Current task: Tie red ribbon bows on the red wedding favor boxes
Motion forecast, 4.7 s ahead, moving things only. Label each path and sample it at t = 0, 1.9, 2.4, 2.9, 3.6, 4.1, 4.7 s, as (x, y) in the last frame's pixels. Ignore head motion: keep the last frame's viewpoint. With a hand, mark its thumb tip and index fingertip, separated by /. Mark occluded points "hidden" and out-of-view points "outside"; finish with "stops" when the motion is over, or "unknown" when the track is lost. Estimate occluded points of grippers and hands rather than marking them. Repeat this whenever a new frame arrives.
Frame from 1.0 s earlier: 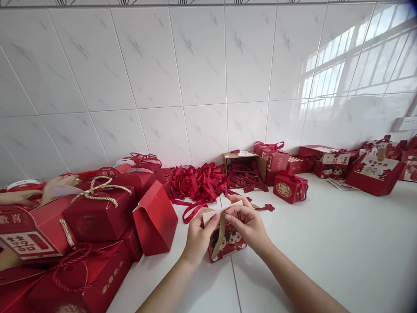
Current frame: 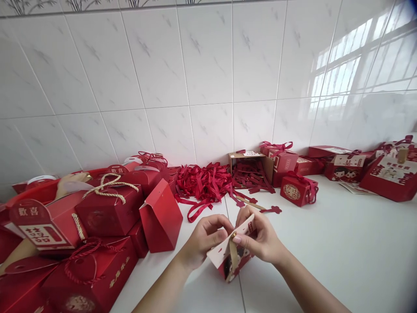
gold strap handle: (233, 256) (240, 220) (240, 220) (240, 220) (226, 203) (235, 164) (232, 157)
red favor box with cartoon couple print: (235, 250) (249, 222) (251, 222) (250, 222) (230, 205) (236, 163) (232, 161)
right hand: (232, 237)/(245, 231) (252, 197)/(257, 201) (253, 197)/(257, 201) (252, 197)/(256, 201) (233, 181)/(241, 184) (260, 143)/(272, 147) (243, 142)/(254, 145)

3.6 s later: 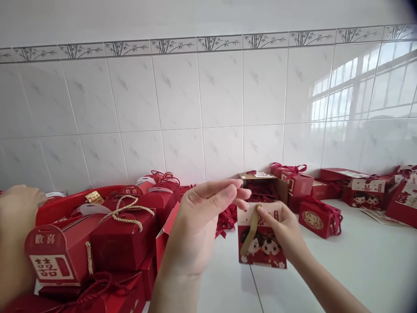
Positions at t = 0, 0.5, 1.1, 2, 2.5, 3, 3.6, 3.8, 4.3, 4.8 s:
gold strap handle: (251, 233) (281, 197) (270, 186) (194, 192) (242, 236) (245, 229) (266, 252) (272, 252) (269, 254) (256, 234)
red favor box with cartoon couple print: (261, 237) (289, 202) (279, 198) (266, 212) (273, 210) (277, 205) (276, 203) (273, 204) (270, 203) (263, 203)
left hand: (235, 188)/(243, 185) (257, 196)/(260, 194) (259, 198)/(262, 201) unknown
right hand: (259, 207)/(265, 211) (303, 174)/(313, 178) (282, 171)/(289, 173) (267, 208)/(283, 203) (268, 222)/(287, 217) (269, 218)/(288, 214) (283, 228)/(307, 221) (284, 230)/(292, 204) (282, 229)/(273, 211) (272, 220)/(270, 214)

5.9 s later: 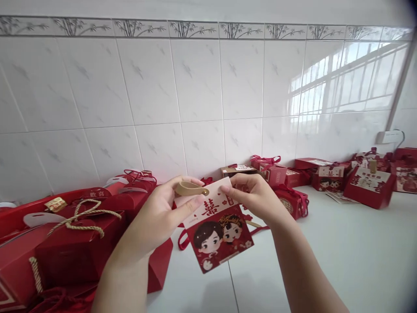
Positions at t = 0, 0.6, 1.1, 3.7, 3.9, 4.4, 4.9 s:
gold strap handle: (190, 189) (290, 137) hidden hidden hidden hidden hidden
red favor box with cartoon couple print: (216, 226) (272, 168) hidden (311, 190) stops
left hand: (206, 192)/(203, 187) (202, 179)/(188, 164) (213, 180)/(204, 169) (235, 249)/(237, 243) (238, 255)/(243, 250) (238, 257)/(247, 249) (192, 179)/(191, 167)
right hand: (223, 188)/(222, 196) (288, 161)/(289, 159) (306, 183)/(320, 177) (245, 235)/(240, 237) (254, 208)/(246, 206) (243, 194)/(241, 195) (227, 181)/(225, 178)

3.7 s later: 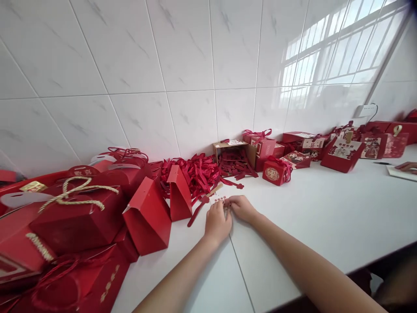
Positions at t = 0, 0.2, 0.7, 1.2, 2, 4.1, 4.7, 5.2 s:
plain red favor box: (180, 193) (180, 193) (180, 193) (180, 193) (181, 193) (169, 183) (193, 189) (207, 192)
white card with bride and groom print: (221, 203) (227, 203) (226, 202) (224, 203) (224, 203) (216, 179) (211, 158) (207, 160)
left hand: (228, 211)/(230, 207) (231, 215)/(235, 211) (231, 217)/(238, 210) (189, 147)/(186, 135) (175, 182)/(165, 164) (164, 143)/(157, 140) (190, 149)/(187, 150) (192, 149)/(188, 147)
right hand: (236, 200)/(232, 202) (244, 178)/(237, 177) (234, 168)/(232, 168) (221, 153)/(218, 151) (215, 181)/(216, 178) (211, 172)/(217, 173) (216, 176)/(212, 164) (218, 146)/(216, 148)

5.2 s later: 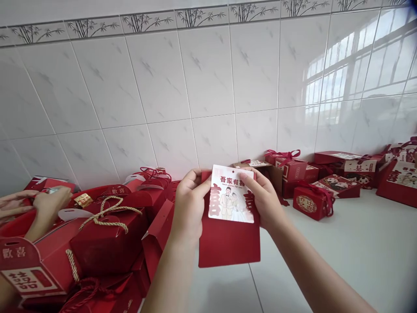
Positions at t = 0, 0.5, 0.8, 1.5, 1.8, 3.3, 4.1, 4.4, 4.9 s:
plain red favor box: (229, 224) (234, 223) (234, 225) (234, 225) (234, 224) (234, 225) (237, 226) (241, 227) (243, 228)
white card with bride and groom print: (232, 194) (234, 198) (235, 200) (235, 202) (235, 202) (234, 202) (236, 202) (240, 202) (242, 203)
left hand: (214, 177)/(211, 173) (228, 174)/(221, 170) (228, 178)/(226, 174) (229, 178)/(228, 176) (229, 178)/(229, 176) (224, 178)/(228, 174) (227, 177)/(219, 169) (237, 177)/(233, 177) (240, 178)/(240, 174)
right hand: (242, 173)/(239, 174) (245, 175)/(246, 165) (242, 179)/(246, 168) (243, 179)/(249, 175) (244, 178)/(250, 172) (241, 179)/(247, 172) (239, 183)/(248, 174) (243, 180)/(251, 171) (246, 180)/(255, 172)

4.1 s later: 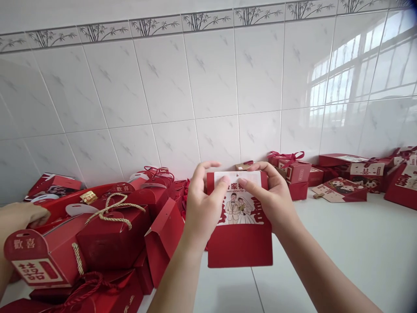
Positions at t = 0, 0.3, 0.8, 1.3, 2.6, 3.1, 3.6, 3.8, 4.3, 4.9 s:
plain red favor box: (239, 223) (243, 224) (245, 226) (244, 225) hidden hidden hidden (197, 225) (202, 225) (211, 225)
white card with bride and groom print: (238, 198) (242, 198) (244, 198) (242, 198) hidden hidden hidden (197, 199) (202, 199) (216, 199)
red strap handle: hidden hidden hidden hidden (276, 229) (276, 229) (269, 218) (266, 214) (275, 207) (290, 196)
left hand: (230, 175)/(221, 167) (240, 174)/(236, 175) (243, 176)/(242, 172) (243, 176)/(242, 175) unknown
right hand: (241, 181)/(251, 173) (246, 178)/(254, 170) (249, 178)/(258, 171) (246, 181)/(252, 165) (266, 218)/(259, 211) (255, 215)/(255, 213) (255, 210)/(257, 209) (256, 206)/(257, 205) (256, 181)/(251, 178) (280, 165)/(274, 162)

